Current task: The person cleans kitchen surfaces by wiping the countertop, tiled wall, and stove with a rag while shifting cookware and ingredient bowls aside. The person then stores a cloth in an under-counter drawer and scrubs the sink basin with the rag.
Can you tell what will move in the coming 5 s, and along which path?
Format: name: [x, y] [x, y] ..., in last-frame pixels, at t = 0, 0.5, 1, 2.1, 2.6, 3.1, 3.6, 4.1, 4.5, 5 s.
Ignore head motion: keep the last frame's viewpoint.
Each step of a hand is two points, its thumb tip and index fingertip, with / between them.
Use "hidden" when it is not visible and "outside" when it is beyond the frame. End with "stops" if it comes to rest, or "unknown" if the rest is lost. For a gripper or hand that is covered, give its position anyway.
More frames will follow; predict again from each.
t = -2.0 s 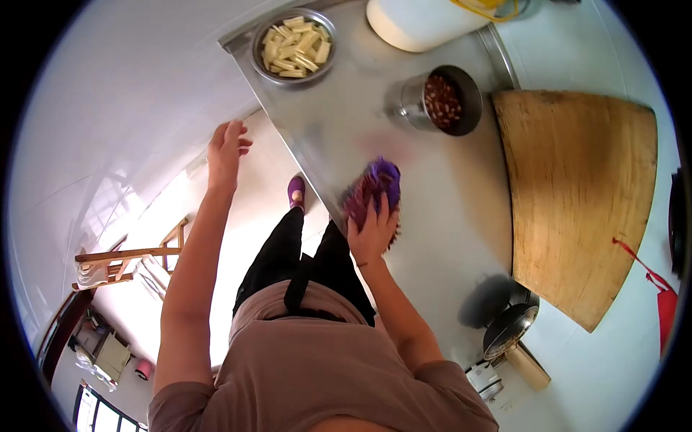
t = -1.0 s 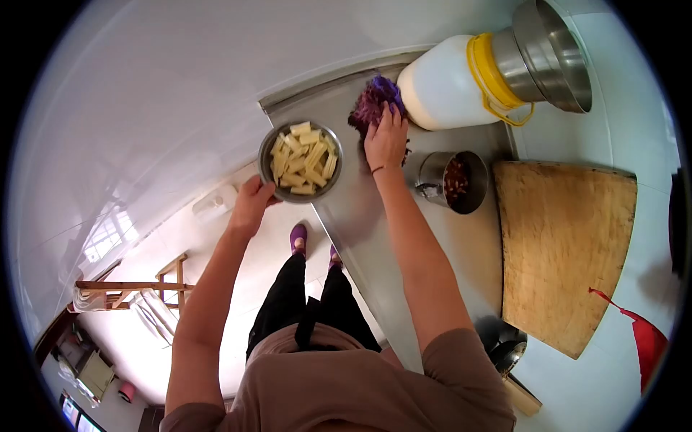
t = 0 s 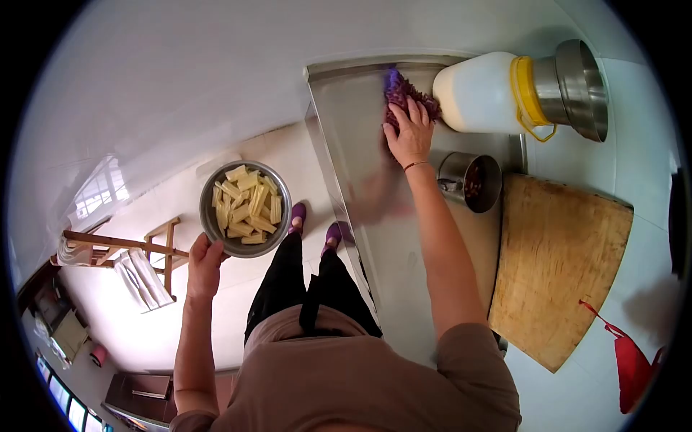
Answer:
maroon and purple shaggy rag: [408, 100] [361, 94] [346, 217] [383, 274] [394, 229] [368, 137] [392, 71] [493, 11] [353, 80] [433, 56]
steel bowl of pale yellow food strips: [245, 208] [248, 211] [257, 220] [259, 226] [254, 221] [249, 214] [248, 208] stops
right hand: [389, 124]/[394, 108] [331, 110]/[336, 94] [328, 243]/[326, 225] [367, 291]/[372, 281] [379, 249]/[385, 236] [365, 144]/[369, 132] [386, 67]/[393, 61] [473, 32]/[497, 18] [349, 79]/[363, 69] [432, 53]/[447, 45]

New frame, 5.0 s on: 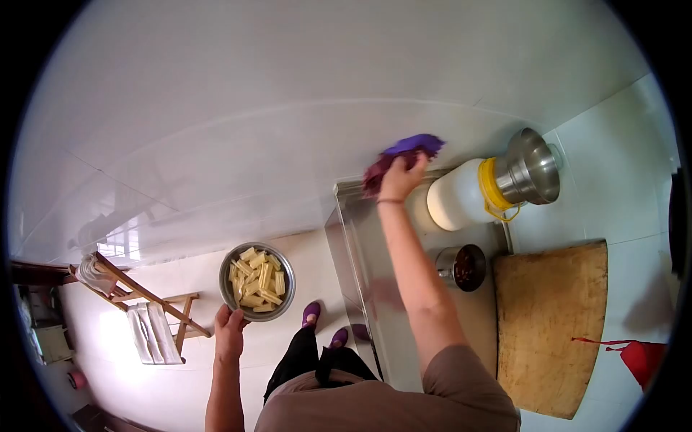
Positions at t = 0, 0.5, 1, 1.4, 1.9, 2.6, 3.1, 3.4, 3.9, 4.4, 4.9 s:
maroon and purple shaggy rag: [401, 160] [464, 87] [349, 155] [485, 53] [223, 52] [435, 144] [367, 184] [343, 204] [383, 212] [381, 248] [321, 342]
steel bowl of pale yellow food strips: [257, 281] [256, 285] [256, 286] [253, 289] [255, 281] [256, 283] [257, 283] [256, 282] [256, 282] [306, 252] [314, 254]
left hand: [238, 311]/[243, 303] [238, 314]/[242, 308] [243, 316]/[247, 309] [242, 318]/[246, 309] [246, 313]/[251, 305] [247, 313]/[252, 306] [248, 313]/[251, 306] [243, 311]/[247, 304] [238, 303]/[244, 299] [279, 263]/[288, 260] [285, 256]/[289, 251]
right hand: [400, 158]/[412, 148] [467, 94]/[481, 77] [347, 153]/[357, 140] [495, 47]/[507, 39] [228, 76]/[211, 70] [437, 143]/[444, 133] [368, 187]/[370, 174] [341, 206]/[336, 203] [389, 214]/[385, 202] [372, 265]/[377, 249] [302, 356]/[309, 349]

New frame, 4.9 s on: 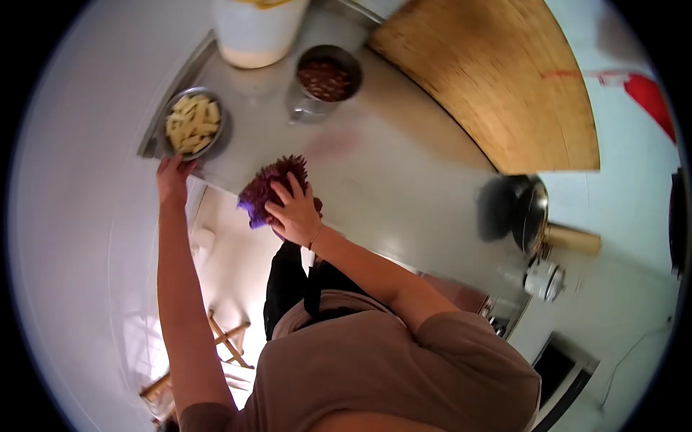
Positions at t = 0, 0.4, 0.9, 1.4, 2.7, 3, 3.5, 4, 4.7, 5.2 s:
maroon and purple shaggy rag: [275, 191] [359, 239] [433, 270] [416, 284] [482, 314] [446, 367] [481, 334] [458, 382] [454, 368] [416, 409]
left hand: [179, 153]/[181, 149] [174, 146]/[180, 140] [175, 204]/[177, 197] [214, 265]/[213, 269] [471, 282]/[464, 287] [491, 287]/[485, 291] [498, 299]/[492, 300] [486, 288]/[481, 291] [477, 272]/[473, 276] [474, 308]/[470, 310]
right hand: [274, 222]/[271, 207] [352, 264]/[353, 259] [424, 281]/[425, 279] [417, 286]/[421, 284] [481, 319]/[482, 317] [449, 369]/[450, 366] [483, 337]/[479, 338] [459, 383]/[458, 383] [454, 374]/[450, 372] [416, 413]/[410, 413]

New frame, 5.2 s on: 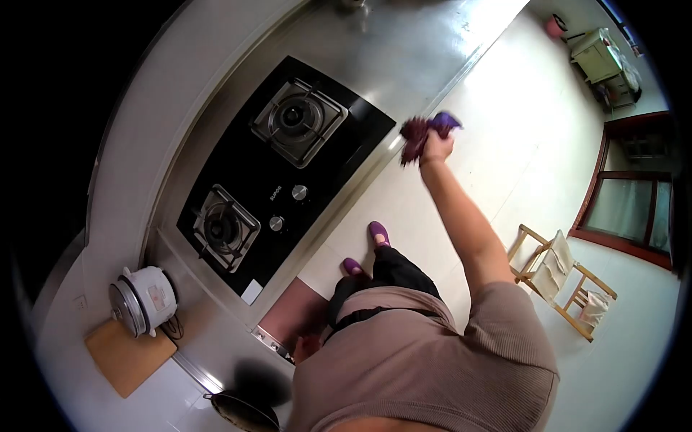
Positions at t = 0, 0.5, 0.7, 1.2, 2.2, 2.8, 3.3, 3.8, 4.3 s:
maroon and purple shaggy rag: [426, 134] [344, 232] [423, 139] [392, 118] [334, 38] outside outside outside [316, 26]
left hand: [299, 338]/[306, 338] [278, 324]/[287, 324] [281, 319]/[289, 320] [312, 271]/[320, 276] [336, 235]/[346, 239] [357, 211]/[370, 210] [405, 175]/[420, 171] [408, 163]/[418, 160] [409, 186]/[417, 182]
right hand: [431, 127]/[439, 128] [343, 219]/[341, 215] [424, 134]/[427, 125] [394, 130]/[395, 129] [328, 42]/[325, 41] [420, 2]/outside outside outside [316, 30]/[309, 28]

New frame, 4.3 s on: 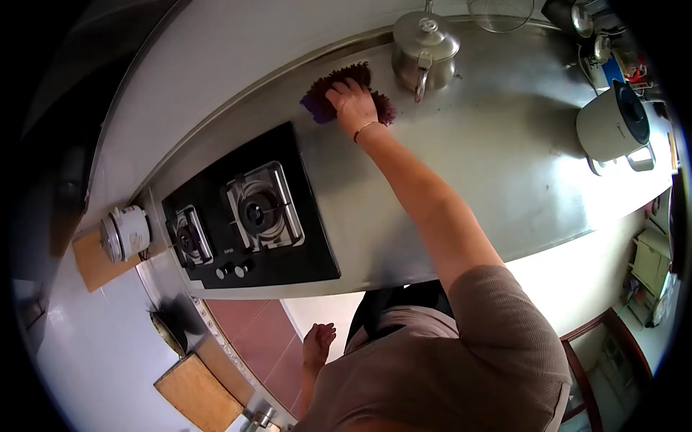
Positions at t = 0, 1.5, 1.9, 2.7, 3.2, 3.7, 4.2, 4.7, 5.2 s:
maroon and purple shaggy rag: [344, 96] [299, 155] [315, 198] [369, 263] [452, 251] [572, 227] [617, 208] [639, 196] [647, 156]
left hand: [315, 325]/[323, 327] [305, 332]/[312, 334] [317, 349]/[322, 355] [301, 321]/[308, 323] [310, 305]/[316, 310] [471, 271]/[473, 276] [576, 225]/[577, 232] [645, 178]/[638, 163] [648, 157]/[643, 154]
right hand: [339, 103]/[333, 96] [302, 160]/[284, 153] [313, 217]/[301, 209] [349, 290]/[348, 268] [445, 281]/[438, 273] [567, 252]/[564, 245] [615, 227]/[614, 219] [639, 212]/[638, 205] [649, 167]/[647, 158]

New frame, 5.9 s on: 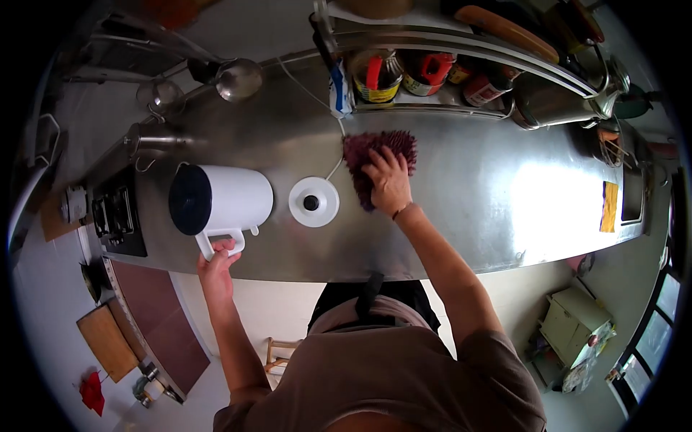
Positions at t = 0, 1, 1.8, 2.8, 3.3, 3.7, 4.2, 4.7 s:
maroon and purple shaggy rag: [378, 162] [423, 185] [292, 101] [307, 167] [261, 252] [361, 256] [520, 250] [585, 229]
round white kettle base with cord: [314, 202] [318, 206] [262, 279] [275, 258] [299, 251] [321, 225] [327, 224] [338, 228]
left hand: [221, 250]/[221, 246] [339, 169]/[334, 166] [252, 242]/[247, 237] [265, 220]/[261, 217] [296, 206]/[291, 203] [317, 183]/[313, 181] [341, 211]/[332, 199] [371, 288]/[367, 281]
right hand: [375, 180]/[366, 167] [419, 206]/[411, 186] [279, 97]/[278, 82] [298, 189]/[293, 176] [274, 277]/[264, 265] [368, 286]/[357, 280] [516, 275]/[514, 267] [579, 235]/[581, 224]

